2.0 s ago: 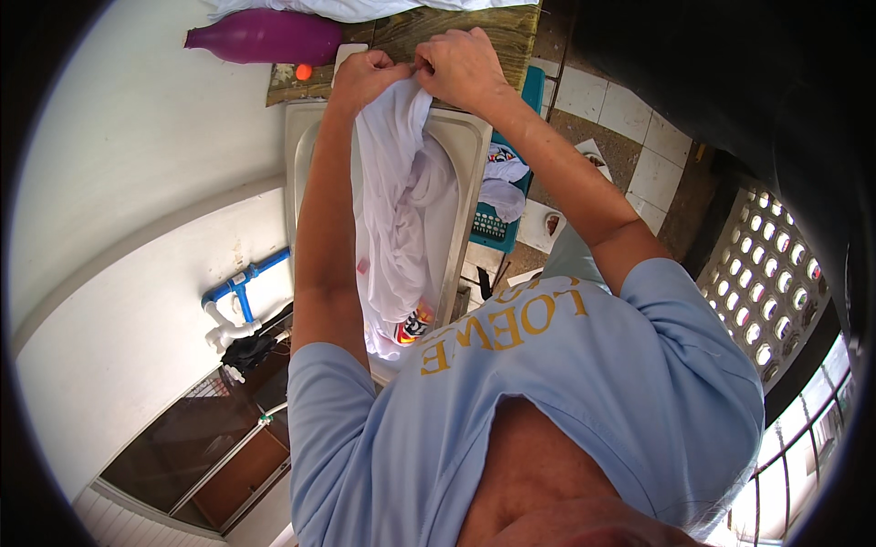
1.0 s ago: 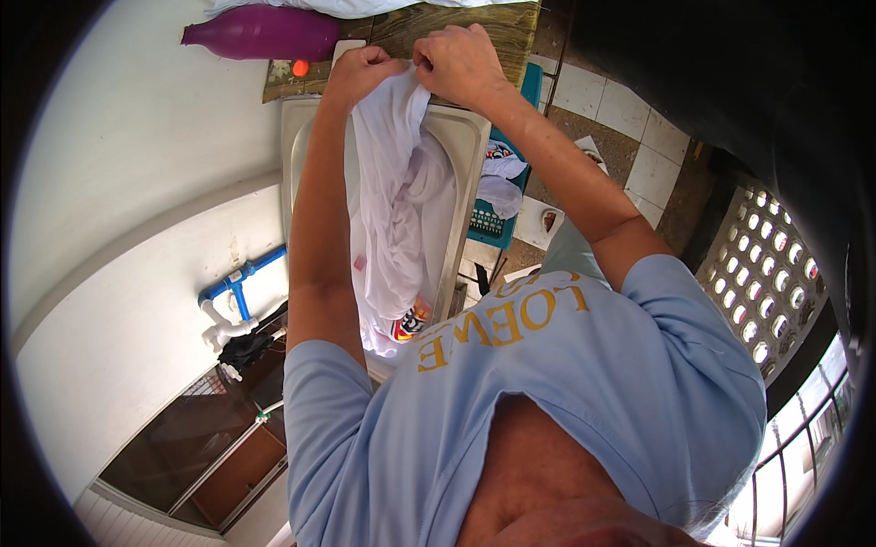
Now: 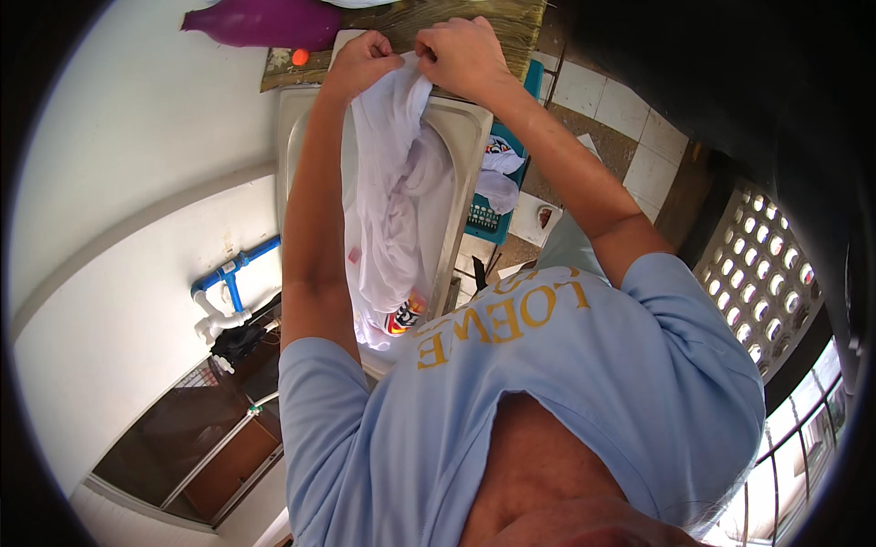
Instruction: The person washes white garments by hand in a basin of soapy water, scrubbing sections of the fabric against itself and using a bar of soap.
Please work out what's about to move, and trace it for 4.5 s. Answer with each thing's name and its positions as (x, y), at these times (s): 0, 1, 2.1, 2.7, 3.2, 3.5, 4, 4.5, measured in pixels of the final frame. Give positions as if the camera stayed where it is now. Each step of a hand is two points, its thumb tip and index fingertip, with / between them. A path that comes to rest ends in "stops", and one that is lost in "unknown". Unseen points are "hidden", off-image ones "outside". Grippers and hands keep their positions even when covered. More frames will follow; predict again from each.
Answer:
white T-shirt with colorful logo: (391, 161) (410, 199) (394, 209) (393, 209) (386, 212) (409, 196) (386, 212) (414, 215)
left hand: (405, 55)/(393, 54) (352, 177)/(352, 183) (328, 138)/(338, 150) (314, 179)/(328, 200) (346, 126)/(354, 132) (321, 148)/(334, 167) (315, 204)/(331, 212) (320, 158)/(335, 168)
right hand: (434, 50)/(431, 45) (360, 142)/(365, 131) (331, 141)/(335, 158) (319, 138)/(338, 145) (324, 146)/(332, 154) (332, 150)/(338, 161) (310, 132)/(321, 151) (325, 152)/(328, 171)

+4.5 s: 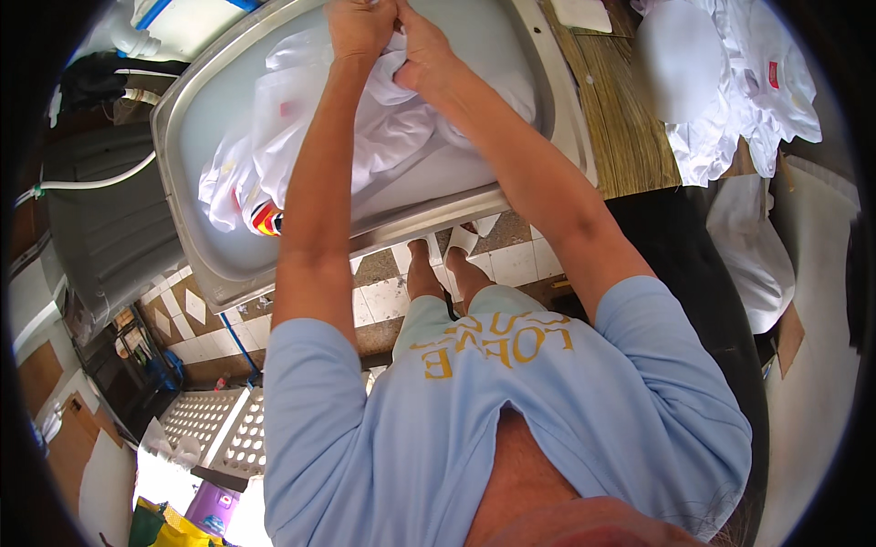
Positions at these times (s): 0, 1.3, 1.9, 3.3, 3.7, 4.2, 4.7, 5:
white T-shirt with colorful logo: (394, 130) (396, 101) (396, 93) (387, 106) (398, 116) (393, 100) stops
left hand: outside/(406, 15) (350, 30)/(354, 29) (336, 11)/(360, 18) (493, 14)/(480, 25) outside/(415, 7) (386, 16)/(387, 28) (365, 8)/(382, 22) (351, 1)/(365, 8)
right hand: outside/(393, 7) outside/(427, 2) outside/(422, 0) outside/(429, 9) outside/(439, 14) outside/(466, 6) outside outside

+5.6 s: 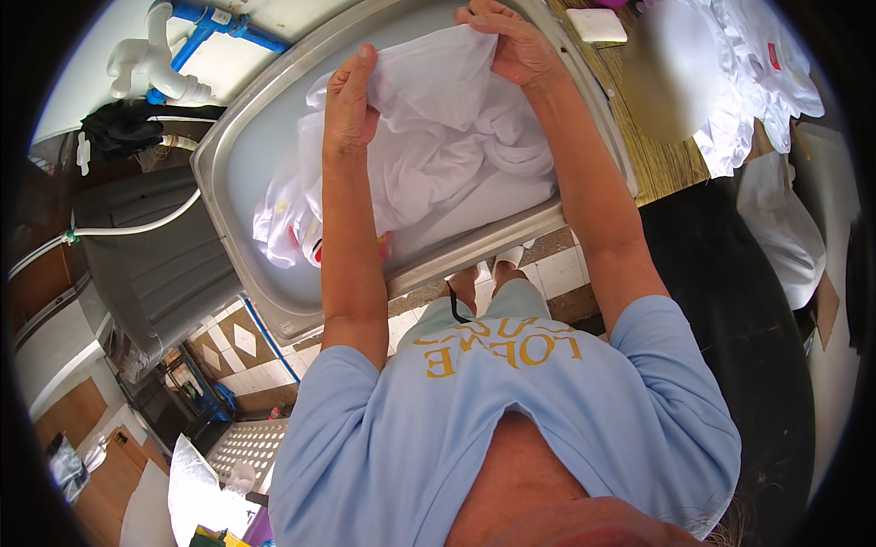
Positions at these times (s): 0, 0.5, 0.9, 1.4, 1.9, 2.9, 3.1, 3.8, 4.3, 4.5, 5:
white T-shirt with colorful logo: (431, 137) (435, 133) (442, 137) (436, 129) (430, 129) (448, 144) (456, 139) (455, 136) (458, 137) (463, 149) (459, 134)
white bar of soap: (595, 25) (595, 25) (595, 25) (595, 25) (595, 25) (586, 25) (581, 24) (518, 27) (453, 25) (461, 17) outside
left hand: (364, 49)/(382, 56) (369, 46)/(388, 54) (413, 60)/(410, 64) (391, 54)/(402, 68) (400, 59)/(409, 52) (405, 76)/(423, 64) (405, 78)/(424, 65) (409, 102)/(420, 67) (412, 90)/(423, 64) (395, 78)/(421, 60) (428, 84)/(433, 67)
right hand: (471, 20)/(499, 25) (488, 27)/(510, 24) (470, 23)/(485, 26) (465, 20)/(483, 24) (470, 13)/(489, 18) (604, 39)/outside (600, 37)/(572, 1) (533, 6)/outside (450, 31)/(442, 21) (378, 98)/(372, 78) (467, 4)/outside

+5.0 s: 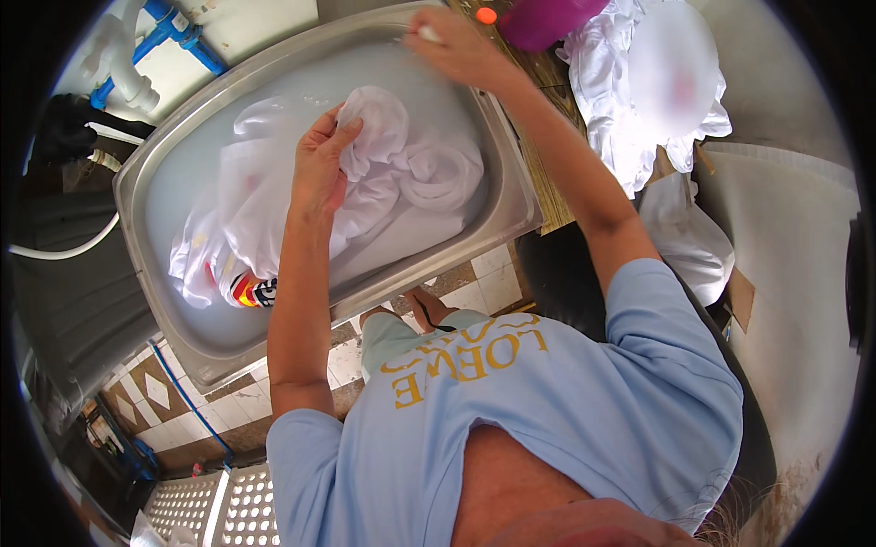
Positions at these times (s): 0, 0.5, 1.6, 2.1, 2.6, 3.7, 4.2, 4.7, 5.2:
white T-shirt with colorful logo: (381, 171) (366, 160) (365, 197) (348, 183) (326, 182) (346, 171) (358, 187) (342, 160) (343, 168)
white bar of soap: (431, 36) (506, 70) stops
left hand: (358, 120)/(364, 104) (350, 94)/(366, 79) (406, 85)/(395, 102) (325, 122)/(319, 122) (401, 83)/(400, 96) (328, 99)/(326, 107) (375, 63)/(368, 75) (278, 72)/(288, 92) (283, 95)/(291, 100)
right hand: (408, 45)/(413, 34) (368, 60)/(350, 89) (388, 72)/(375, 94) (384, 80)/(394, 82) (387, 88)/(370, 88) (399, 58)/(384, 65) (364, 68)/(345, 82) (394, 54)/(389, 51) (408, 47)/(402, 40)

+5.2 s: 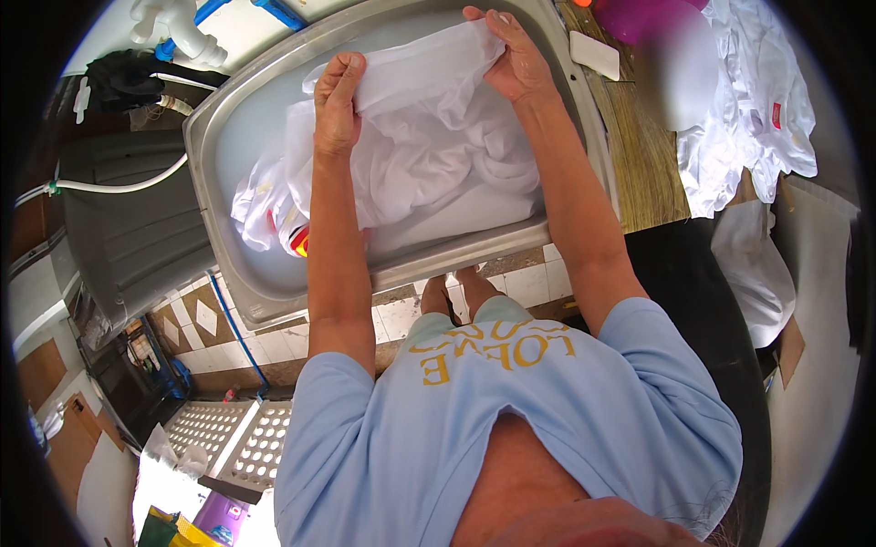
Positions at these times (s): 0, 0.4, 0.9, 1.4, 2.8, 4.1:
white T-shirt with colorful logo: (418, 134) (428, 141) (414, 147) (425, 150) (379, 132) (475, 123)
left hand: (357, 57)/(366, 63) (404, 86)/(387, 89) (532, 81)/(512, 88) (435, 33)/(427, 46) (329, 43)/(343, 37) (319, 65)/(326, 62)
right hand: (491, 18)/(484, 11) (459, 41)/(462, 44) (455, 54)/(445, 54) (454, 35)/(439, 53) unknown

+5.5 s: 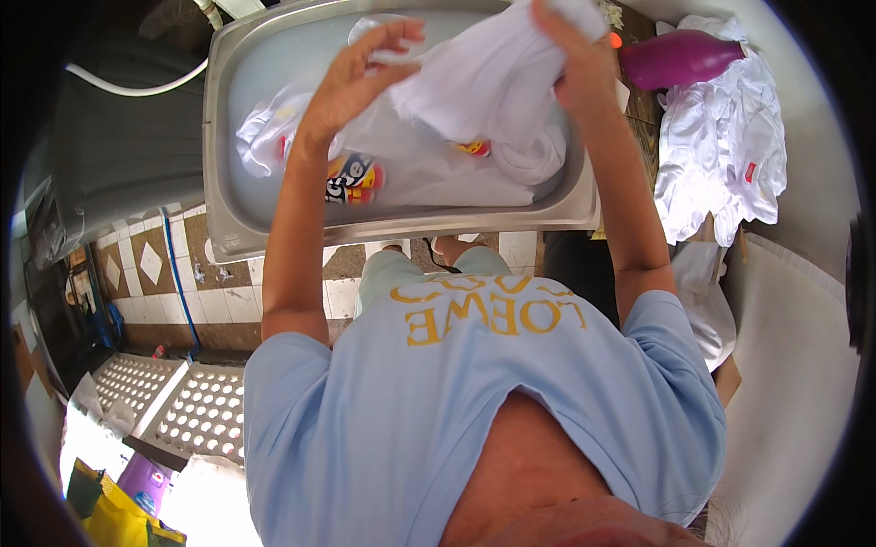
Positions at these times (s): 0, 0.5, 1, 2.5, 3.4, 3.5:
white T-shirt with colorful logo: (490, 89) (525, 82) (547, 74) (561, 87) (532, 81) (535, 82)
left hand: (414, 55)/(417, 35) (452, 96)/(454, 76) outside (507, 59)/(496, 44) (373, 58)/(358, 61) (371, 50)/(363, 61)
right hand: (540, 6)/(526, 5) outside unknown

